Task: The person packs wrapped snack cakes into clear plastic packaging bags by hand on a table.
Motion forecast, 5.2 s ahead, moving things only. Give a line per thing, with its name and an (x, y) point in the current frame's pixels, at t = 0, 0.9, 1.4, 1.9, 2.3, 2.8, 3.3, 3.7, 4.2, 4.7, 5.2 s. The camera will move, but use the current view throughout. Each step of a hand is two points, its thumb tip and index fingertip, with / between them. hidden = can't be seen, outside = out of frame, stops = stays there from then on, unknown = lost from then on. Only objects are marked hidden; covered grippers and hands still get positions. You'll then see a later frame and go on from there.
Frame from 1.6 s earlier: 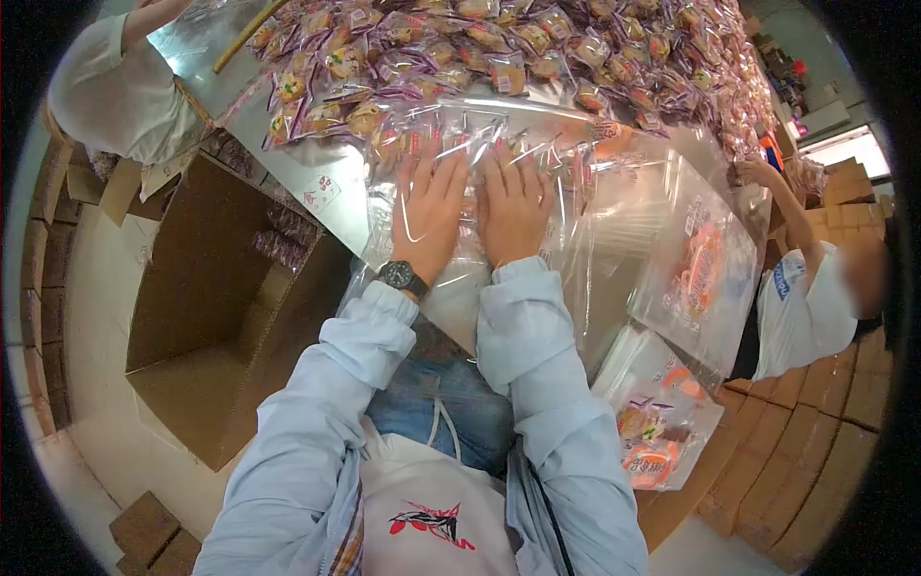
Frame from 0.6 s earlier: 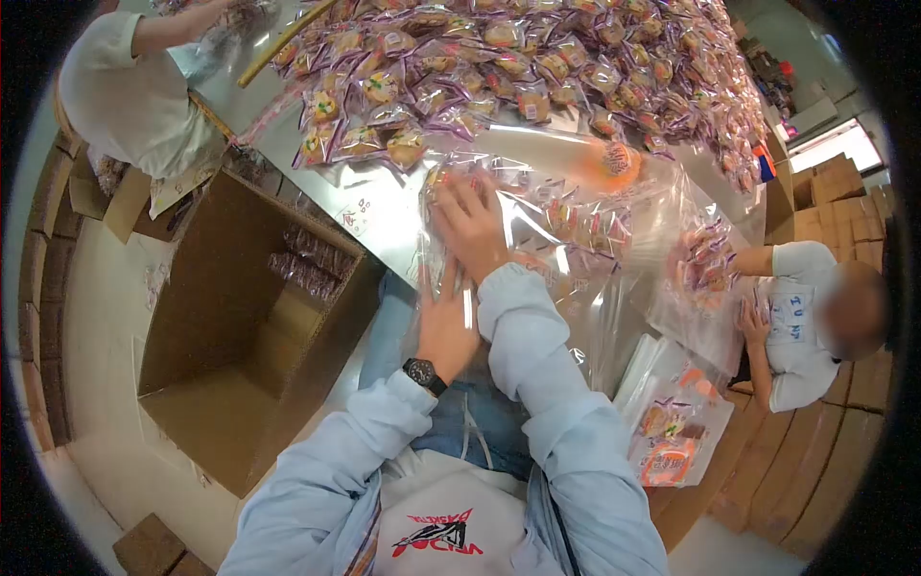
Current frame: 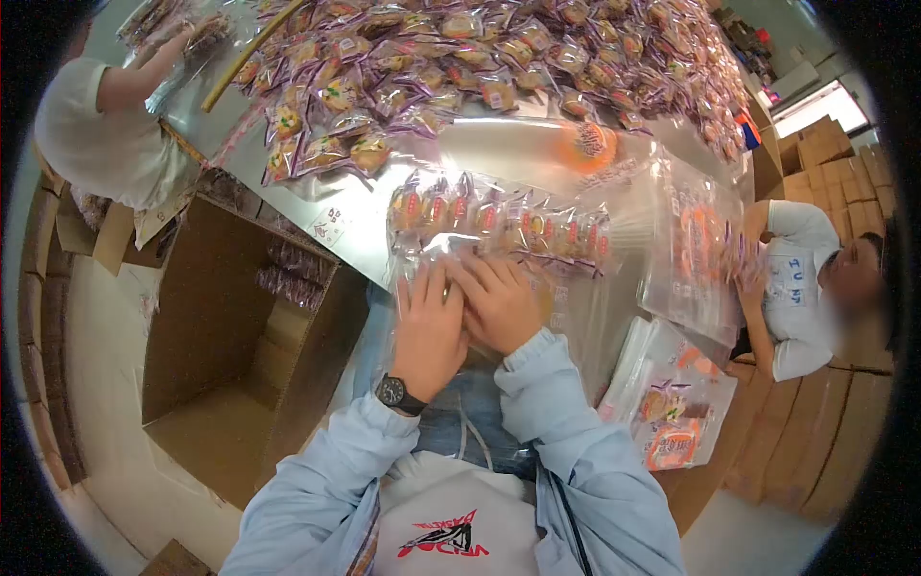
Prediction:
clear plastic packaging bag with orange logo: (501, 252) (498, 244) (505, 252) (524, 220) (535, 235) (535, 235) (541, 243) (533, 239) (521, 243) (511, 240) (509, 248)
bunch of purple-wrapped snack cakes: (334, 153) (339, 145) (354, 122) (362, 104) (340, 157) (601, 402) (510, 411) (540, 277) (534, 271) (514, 271) (496, 269)
left hand: (461, 330)/(456, 274) (364, 166)/(331, 126) (389, 147)/(371, 88) (386, 129)/(380, 88) (362, 199)/(365, 164) (575, 468)/(611, 358) (491, 333)/(504, 320) (500, 346)/(513, 341) (445, 356)/(452, 332) (434, 364)/(445, 359) (420, 359)/(411, 320)
right hand: (464, 295)/(457, 262) (514, 338)/(538, 288) (495, 354)/(523, 292) (525, 258)/(554, 201) (554, 422)/(568, 364) (595, 417)/(622, 343) (518, 444)/(513, 368) (521, 301)/(571, 246) (512, 323)/(548, 272) (478, 275)/(489, 250) (428, 300)/(438, 250)

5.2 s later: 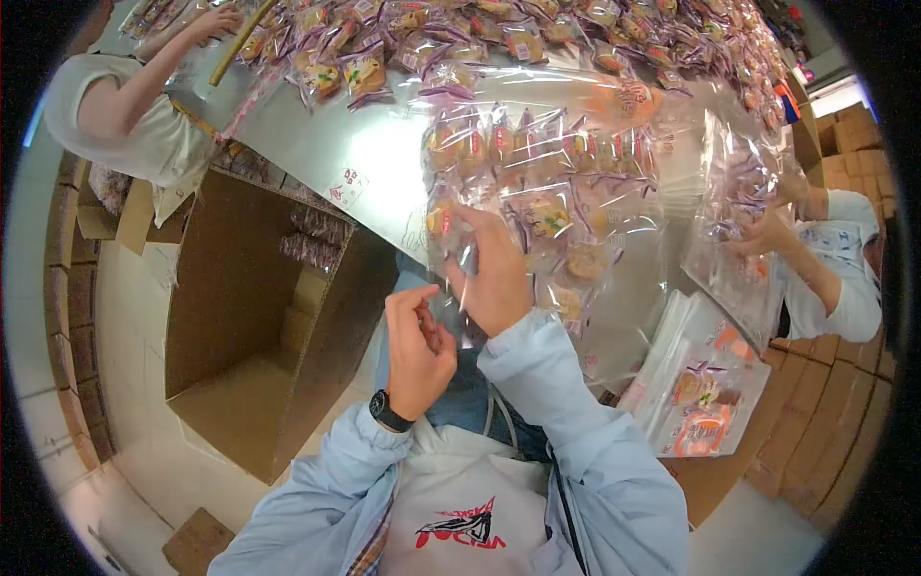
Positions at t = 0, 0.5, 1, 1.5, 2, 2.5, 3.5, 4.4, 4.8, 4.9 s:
bunch of purple-wrapped snack cakes: (525, 230) (527, 221) (511, 226) (513, 234) (511, 228) (494, 222) (497, 212) (486, 216) stops
bunch of purple-wrapped snack cakes: (343, 76) (343, 76) (343, 76) (343, 76) (343, 76) (343, 76) (343, 76) (341, 79) (344, 59) (329, 60)
left hand: (442, 328)/(431, 286) (446, 321)/(437, 296) (442, 320)/(432, 300) (439, 316)/(433, 298) (438, 313)/(430, 294) (424, 318)/(421, 301) (431, 313)/(428, 300) (372, 99)/(326, 61) (367, 65)/(327, 34) (356, 57)/(312, 35)
right hand: (449, 264)/(459, 210) (531, 241)/(573, 203) (485, 241)/(515, 213) (469, 243)/(464, 198) (520, 321)/(540, 276) (510, 260)/(530, 219) (542, 254)/(579, 212) (544, 240)/(565, 196) (551, 303)/(552, 283) (552, 312)/(551, 293)

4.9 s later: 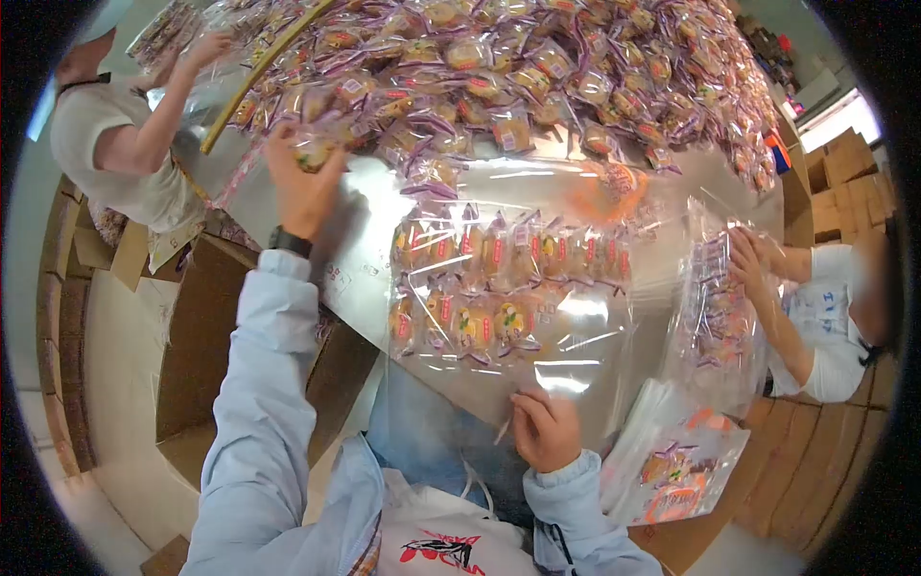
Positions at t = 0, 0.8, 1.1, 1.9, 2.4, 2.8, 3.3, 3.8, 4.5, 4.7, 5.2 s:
bunch of purple-wrapped snack cakes: (317, 141) (305, 148) (308, 151) (356, 171) (316, 155) (261, 296) (481, 518) (484, 446) (482, 436) (493, 436) (466, 433)
small handful of purple-wrapped snack cakes: hidden (510, 128) (510, 128) (495, 120) (486, 86) (597, 170) (565, 317) (536, 405) (563, 325) (555, 319) (550, 313)
left hand: (340, 150)/(296, 122) (322, 179)/(297, 141) (314, 177)/(297, 150) (363, 200)/(358, 145) (326, 177)/(312, 122) (281, 329)/(254, 238) (481, 552)/(505, 498) (501, 443)/(503, 442) (510, 454)/(501, 446) (515, 458)/(509, 447) (498, 449)/(490, 433)
right hand: (520, 413)/(519, 398) (522, 443)/(517, 438) (509, 458)/(504, 444) (431, 177)/(457, 99) (469, 130)/(448, 101) (576, 212)/(588, 139) (542, 464)/(564, 412) (568, 408)/(559, 379) (554, 344)/(582, 323) (529, 357)/(560, 320) (527, 359)/(551, 314)

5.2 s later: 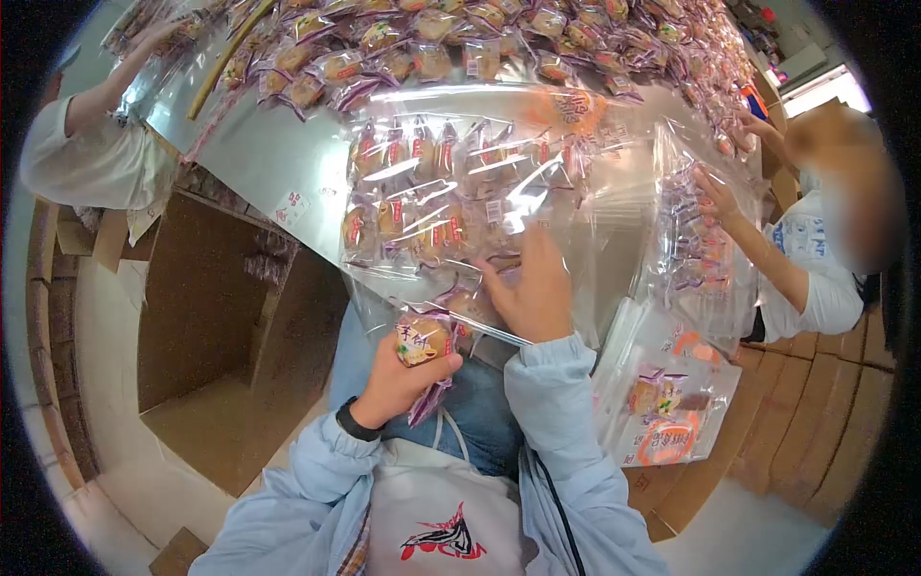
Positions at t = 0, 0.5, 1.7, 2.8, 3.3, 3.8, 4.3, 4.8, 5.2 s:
clear plastic packaging bag with orange logo: (463, 213) (466, 217) (459, 220) (452, 210) (455, 211) (454, 202) (448, 197) stops
bunch of purple-wrapped snack cakes: (426, 346) (422, 344) (415, 341) (391, 327) (404, 319) (410, 303) (438, 302) (424, 306) (418, 296)
small handful of purple-wrapped snack cakes: (511, 223) (501, 219) (492, 236) (477, 270) (490, 278) (466, 257) (462, 249) (463, 229) (462, 232)
left hand: (460, 358)/(451, 341) (455, 360)/(444, 343) (448, 354)/(437, 340) (422, 333)/(405, 299) (434, 333)/(412, 295) (426, 302)/(421, 282) (460, 316)/(450, 275) (446, 321)/(411, 248) (443, 310)/(431, 272)
right hand: (485, 261)/(504, 209) (452, 251)/(477, 209) (451, 250)/(478, 202) (482, 225)/(465, 202) (487, 255)/(494, 232) (455, 238)/(462, 208) (447, 242)/(456, 199) (437, 241)/(458, 188) (436, 246)/(457, 185)

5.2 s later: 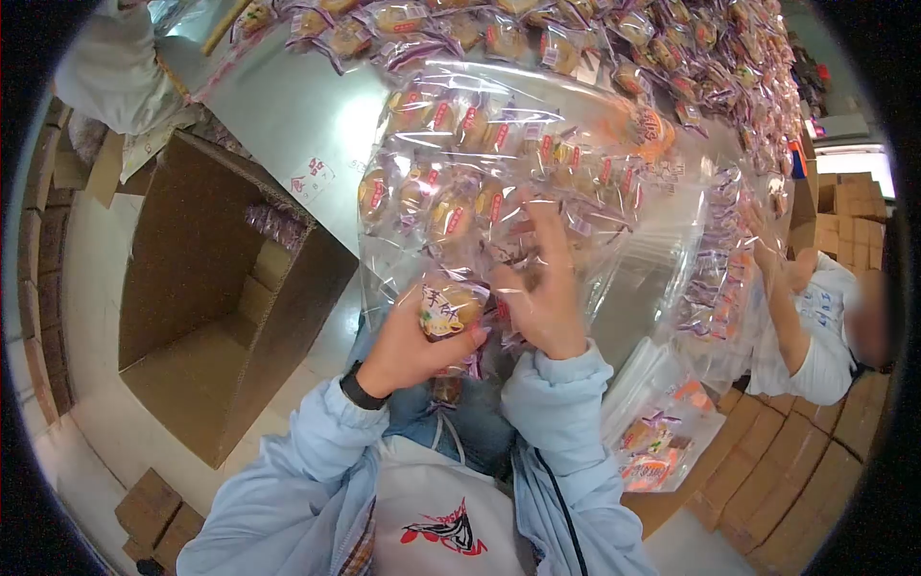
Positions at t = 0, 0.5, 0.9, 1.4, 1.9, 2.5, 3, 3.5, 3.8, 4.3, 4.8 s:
bunch of purple-wrapped snack cakes: (452, 314) (464, 299) (463, 299) (468, 302) (433, 316) (476, 327) (503, 330) (460, 332) (451, 342) (468, 337) (499, 338)
small handful of purple-wrapped snack cakes: (518, 256) (541, 260) (541, 269) (536, 233) (542, 241) (540, 248) (542, 230) (545, 237) stops
left hand: (479, 338)/(469, 287) (484, 325)/(481, 281) (483, 328)/(478, 264) (488, 331)/(478, 252) (463, 337)/(445, 273) (499, 354)/(492, 316) (519, 359)/(512, 300) (493, 353)/(484, 296) (484, 366)/(475, 312) (493, 368)/(506, 302) (516, 380)/(524, 302)
right hand: (484, 265)/(522, 199) (506, 267)/(537, 228) (516, 290)/(556, 257) (502, 260)/(539, 212) (534, 282)/(557, 237) (549, 275)/(554, 243) (522, 262)/(566, 217) (516, 366)/(544, 333) (537, 349)/(565, 321) (533, 345)/(570, 314) (519, 352)/(562, 307)

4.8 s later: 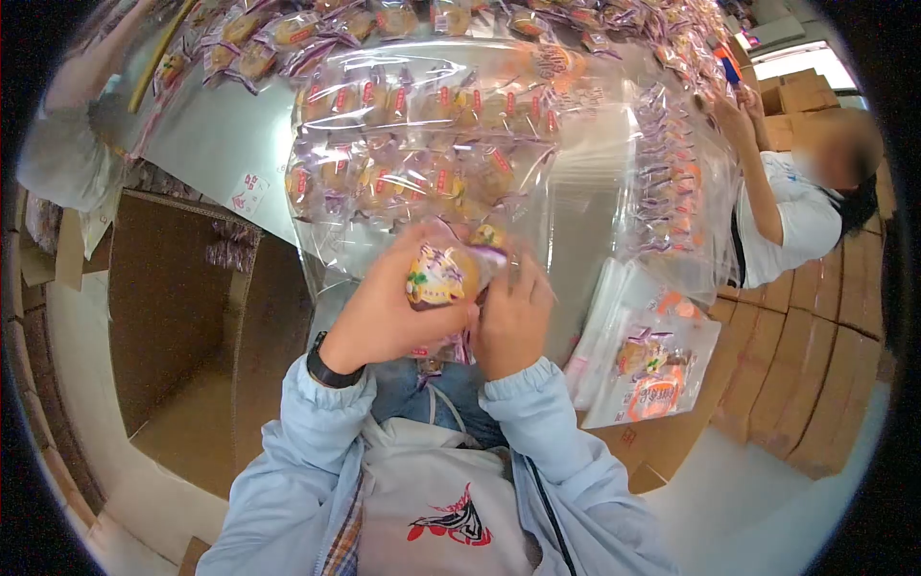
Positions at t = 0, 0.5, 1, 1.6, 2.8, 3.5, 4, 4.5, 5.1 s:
bunch of purple-wrapped snack cakes: (443, 281) (443, 280) (449, 280) (434, 299) (464, 298) (439, 280) (452, 273) (445, 267) (400, 306)
small handful of purple-wrapped snack cakes: (469, 179) (473, 192) (474, 187) (456, 195) (466, 187) (461, 175) (458, 170) (452, 170) (451, 167)
left hand: (470, 317)/(459, 243) (470, 313)/(447, 253) (471, 311)/(452, 251) (459, 320)/(442, 264) (477, 322)/(463, 275) (462, 300)/(437, 231) (460, 291)/(435, 239) (461, 284)/(437, 244) (429, 311)/(405, 277)
right hand: (478, 300)/(504, 242) (494, 265)/(499, 221) (495, 266)/(497, 215) (497, 240)/(512, 200) (473, 229)/(517, 187) (444, 245)/(494, 182) (491, 208)/(501, 166) (477, 203)/(500, 171) (435, 215)/(468, 191)

